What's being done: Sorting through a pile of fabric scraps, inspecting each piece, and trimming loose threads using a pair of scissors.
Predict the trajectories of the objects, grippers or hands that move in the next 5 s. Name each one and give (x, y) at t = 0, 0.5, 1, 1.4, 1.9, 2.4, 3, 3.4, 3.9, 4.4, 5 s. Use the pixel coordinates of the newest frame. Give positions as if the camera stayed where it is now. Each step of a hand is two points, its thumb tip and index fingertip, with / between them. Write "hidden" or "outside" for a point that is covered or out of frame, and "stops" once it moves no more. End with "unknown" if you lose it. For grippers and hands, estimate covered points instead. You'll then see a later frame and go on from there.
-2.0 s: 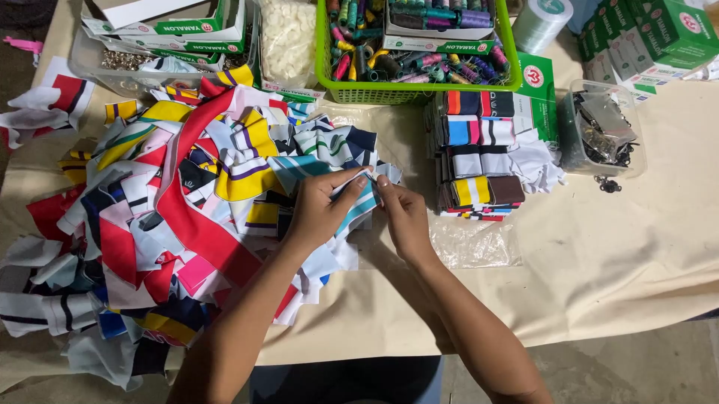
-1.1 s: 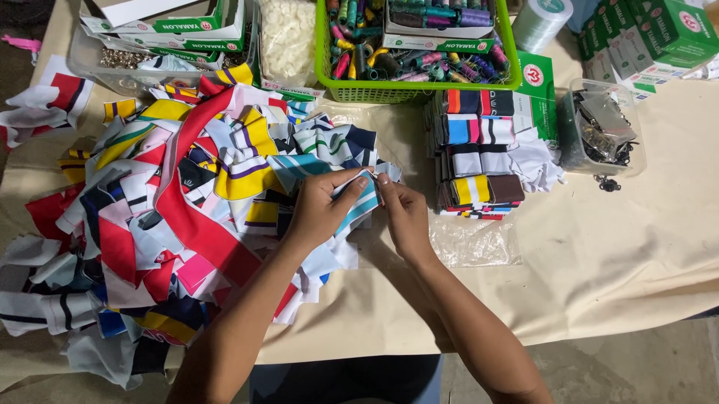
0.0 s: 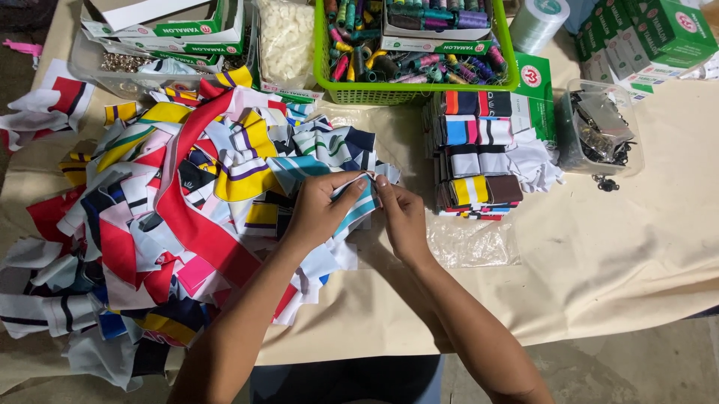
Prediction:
teal fabric strip with white stripes: (345, 194) (346, 195) (345, 196) (342, 203) (341, 204) (339, 203) (333, 197) (328, 183) stops
small black thread snips: (375, 183) (375, 182) (416, 166) (400, 185) (399, 185) (395, 196) (393, 212) (509, 153) (596, 111) (554, 138) (368, 190)
left hand: (365, 178)/(374, 171) (366, 179)/(373, 173) (364, 178)/(371, 171) (373, 197)/(379, 197) (372, 191)/(378, 195) (369, 191)/(380, 196) (371, 202)/(371, 221) (377, 213)/(377, 230) (376, 217)/(386, 214) (372, 207)/(383, 203) (361, 209)/(350, 221)
right hand: (382, 171)/(378, 213) (381, 174)/(378, 213) (409, 163)/(398, 174) (373, 184)/(373, 190) (372, 184)/(372, 189) (378, 184)/(379, 192) (383, 191)/(379, 200) (484, 150)/(474, 148) (583, 112)/(573, 128) (535, 114)/(545, 115) (363, 192)/(361, 180)

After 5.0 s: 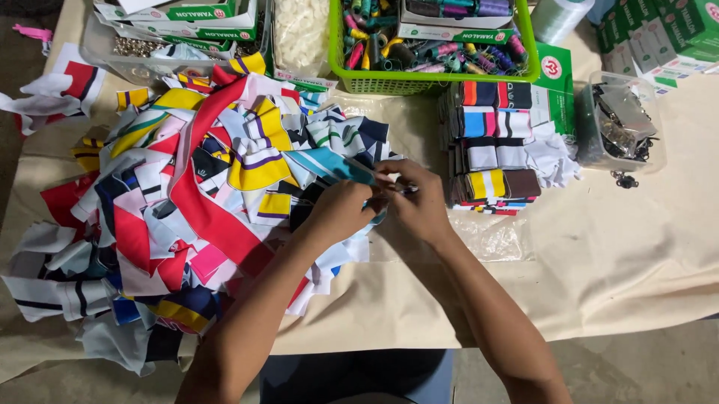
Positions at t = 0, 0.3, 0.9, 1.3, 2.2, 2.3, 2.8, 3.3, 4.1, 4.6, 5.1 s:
teal fabric strip with white stripes: (343, 172) (342, 171) (359, 188) (363, 179) (361, 175) (361, 173) (365, 165) (358, 161) (358, 161) (336, 145) (338, 149)
small black thread snips: (382, 180) (390, 187) (439, 168) (458, 168) (446, 172) (456, 167) (461, 164) (437, 172) (430, 179) (378, 177) (383, 176)
left hand: (373, 200)/(362, 212) (375, 189)/(365, 203) (384, 178)/(369, 170) (409, 208)/(416, 229) (386, 165)/(403, 193) (388, 166)/(402, 194) (377, 162)/(404, 179) (375, 170)/(376, 160) (373, 163)/(380, 162) (355, 155)/(347, 141) (362, 161)/(353, 143)
right hand: (377, 182)/(375, 169) (377, 192)/(372, 179) (401, 171)/(398, 177) (420, 167)/(420, 169) (419, 170)/(416, 180) (425, 168)/(425, 168) (422, 167)/(420, 165) (396, 175)/(393, 176) (396, 174)/(394, 171) (386, 170)/(365, 181) (387, 175)/(373, 193)

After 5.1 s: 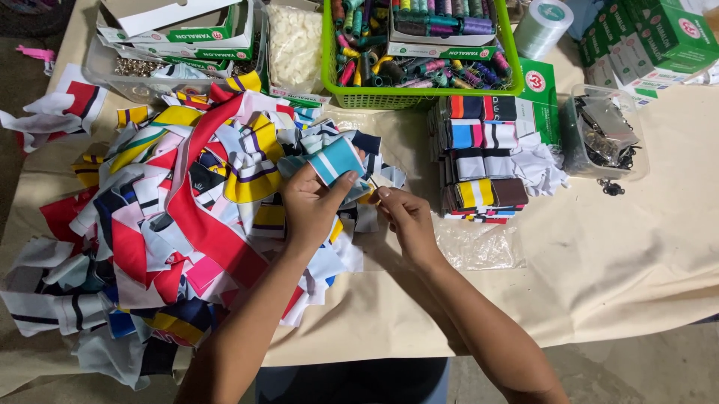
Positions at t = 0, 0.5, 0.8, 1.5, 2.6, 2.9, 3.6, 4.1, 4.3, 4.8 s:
teal fabric strip with white stripes: (333, 163) (338, 169) (337, 167) (336, 168) (341, 172) (342, 171) (340, 179) (345, 179) (346, 179) (331, 166)
small black thread snips: (376, 189) (376, 188) (377, 187) (380, 185) (382, 189) (397, 186) (412, 192) (405, 195) (407, 191) (378, 194)
left hand: (355, 174)/(347, 157) (365, 177)/(357, 157) (360, 178)/(353, 158) (366, 175)/(356, 155) (370, 186)/(362, 170) (369, 183)/(363, 167) (390, 185)/(387, 203) (366, 178)/(370, 184) (373, 183)/(373, 192) (348, 173)/(351, 173)
right hand: (380, 188)/(367, 205) (381, 186)/(371, 210) (382, 188)/(368, 209) (386, 186)/(377, 212) (388, 188)/(375, 210) (402, 184)/(380, 197) (387, 187)/(383, 192) (382, 188)/(381, 194) (387, 186)/(385, 190) (386, 188)/(366, 209)

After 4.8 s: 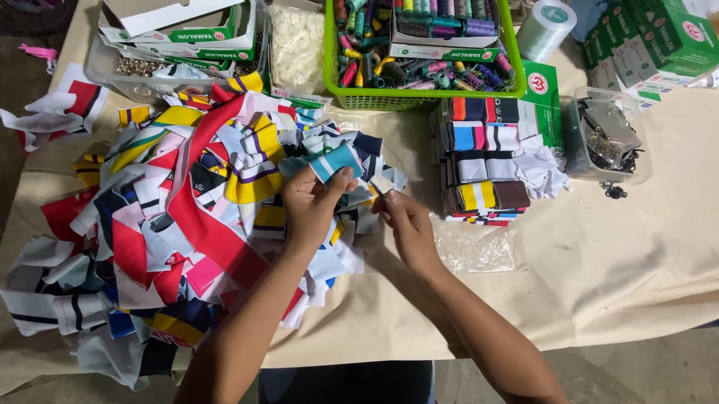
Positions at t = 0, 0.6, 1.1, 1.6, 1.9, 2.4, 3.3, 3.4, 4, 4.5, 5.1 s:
teal fabric strip with white stripes: (333, 165) (338, 173) (341, 175) (341, 174) (342, 174) (344, 175) (345, 176) (345, 176) (369, 177) (381, 195) (328, 166)
small black thread snips: (380, 194) (382, 191) (382, 191) (382, 189) (382, 187) (383, 185) (386, 191) (387, 191) (410, 190) (437, 187) (383, 195)
left hand: (350, 173)/(352, 172) (368, 184)/(364, 174) (372, 187)/(366, 172) (375, 187)/(369, 175) (375, 186)/(372, 182) (375, 185)/(372, 189) (378, 189)/(373, 188) (377, 187)/(372, 186) (400, 226)/(386, 182) (371, 179)/(390, 236) (352, 163)/(357, 151)
right hand: (388, 188)/(367, 209) (390, 188)/(375, 218) (391, 186)/(377, 218) (391, 184)/(376, 216) (391, 183)/(378, 215) (391, 181)/(380, 213) (395, 182)/(382, 216) (396, 184)/(382, 217) (392, 193)/(395, 208) (406, 180)/(407, 188) (398, 190)/(372, 204)

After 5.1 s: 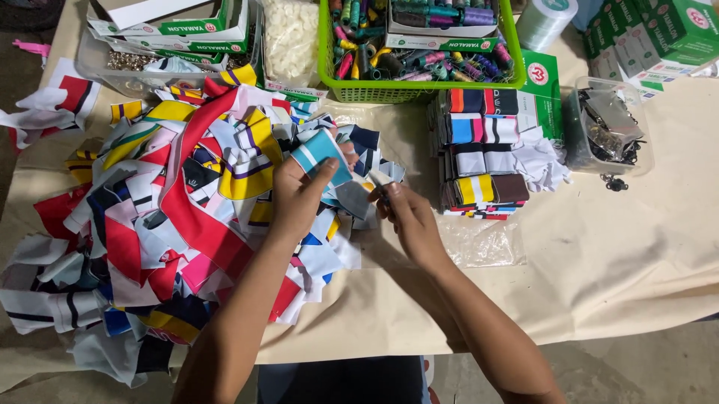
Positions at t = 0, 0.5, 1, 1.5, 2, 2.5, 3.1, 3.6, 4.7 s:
teal fabric strip with white stripes: (322, 159) (330, 162) (332, 163) (330, 163) (330, 163) (331, 164) (338, 167) stops
left hand: (347, 156)/(351, 144) (361, 177)/(363, 143) (362, 179)/(364, 144) (359, 180)/(354, 137) (360, 182)/(355, 138) (362, 179)/(357, 141) (369, 185)/(361, 144) (371, 191)/(360, 143) (373, 192)/(358, 142)
right hand: (394, 183)/(369, 198) (386, 183)/(369, 205) stops

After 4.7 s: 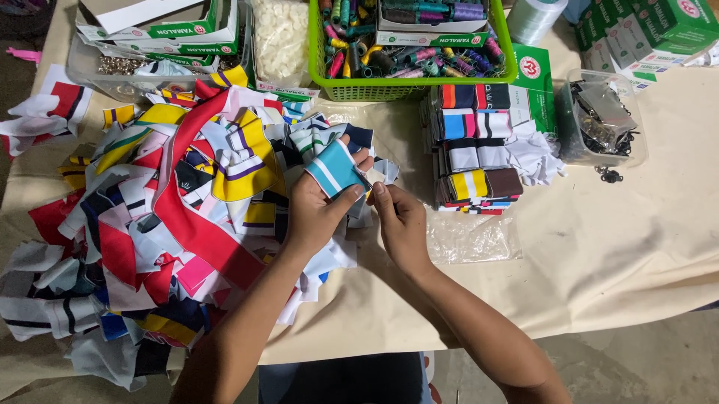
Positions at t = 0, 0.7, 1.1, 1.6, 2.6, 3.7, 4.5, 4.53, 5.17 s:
teal fabric strip with white stripes: (335, 169) (336, 170) (334, 168) (339, 173) (328, 164) (382, 184) (350, 172) (348, 171) (345, 179)
small black thread snips: (366, 181) (369, 183) (369, 183) (371, 184) (389, 174) (428, 180) (395, 177) (394, 177) (381, 182)
left hand: (367, 189)/(350, 139) (368, 191)/(353, 141) (365, 190)/(350, 137) (368, 193)/(356, 142) (359, 181)/(353, 138) (337, 153)/(355, 160) (359, 172)/(354, 161) stops
right hand: (377, 181)/(365, 206) (378, 181)/(369, 208) (381, 179)/(366, 209) (380, 180)/(369, 210) (392, 180)/(373, 188) (409, 185)/(406, 180) (373, 191)/(378, 196) (372, 191)/(377, 196) (359, 196)/(368, 201)

